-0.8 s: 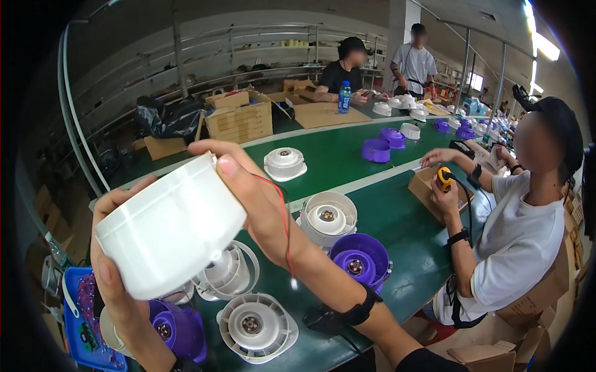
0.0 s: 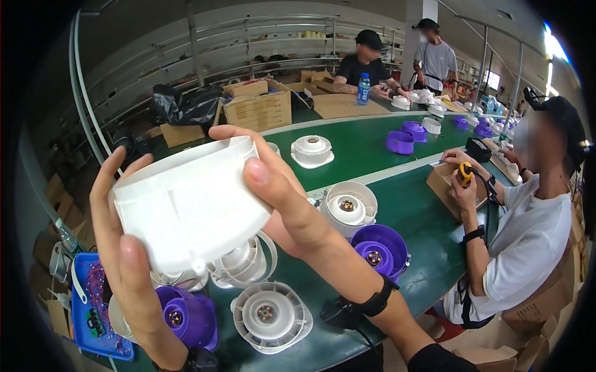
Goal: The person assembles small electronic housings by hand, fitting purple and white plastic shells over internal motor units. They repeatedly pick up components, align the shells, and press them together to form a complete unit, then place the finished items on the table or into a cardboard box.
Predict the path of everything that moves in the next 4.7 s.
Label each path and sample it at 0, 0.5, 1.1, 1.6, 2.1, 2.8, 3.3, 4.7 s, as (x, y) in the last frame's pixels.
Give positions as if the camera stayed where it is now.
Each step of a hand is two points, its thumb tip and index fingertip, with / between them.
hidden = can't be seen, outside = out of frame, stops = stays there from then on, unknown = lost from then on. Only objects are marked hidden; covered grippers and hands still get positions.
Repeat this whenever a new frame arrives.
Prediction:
white plastic ring shell with wire: (191, 205) (184, 247) (176, 209) (164, 225) (198, 178) (146, 219) stops
white finned motor base: (270, 316) (270, 316) (270, 316) (270, 316) (270, 316) (270, 316) (258, 319) (217, 195)
left hand: (120, 235)/(125, 154) (126, 280)/(148, 203) unknown
right hand: (249, 160)/(214, 134) (256, 142)/(199, 148) (200, 194)/(202, 134) (195, 280)/(199, 232) (194, 197)/(203, 183) (192, 197)/(190, 190) (289, 347)/(247, 326) (230, 200)/(224, 172)

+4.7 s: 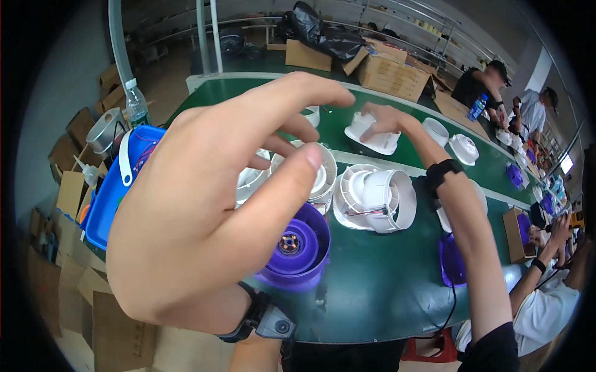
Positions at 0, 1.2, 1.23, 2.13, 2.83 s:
white finned motor base: (372, 133) (438, 148) (438, 148) hidden hidden
white plastic ring shell with wire: (388, 200) (391, 204) (390, 198) (484, 150) (481, 122)
left hand: (323, 150)/(336, 105) (385, 163)/(404, 139) (382, 162)/(402, 139) (441, 170)/(443, 108) (458, 139)/(481, 94)
right hand: (369, 144)/(366, 115) (396, 178)/(387, 166) (397, 171)/(389, 162) (476, 151)/(478, 112) (507, 114)/(481, 86)

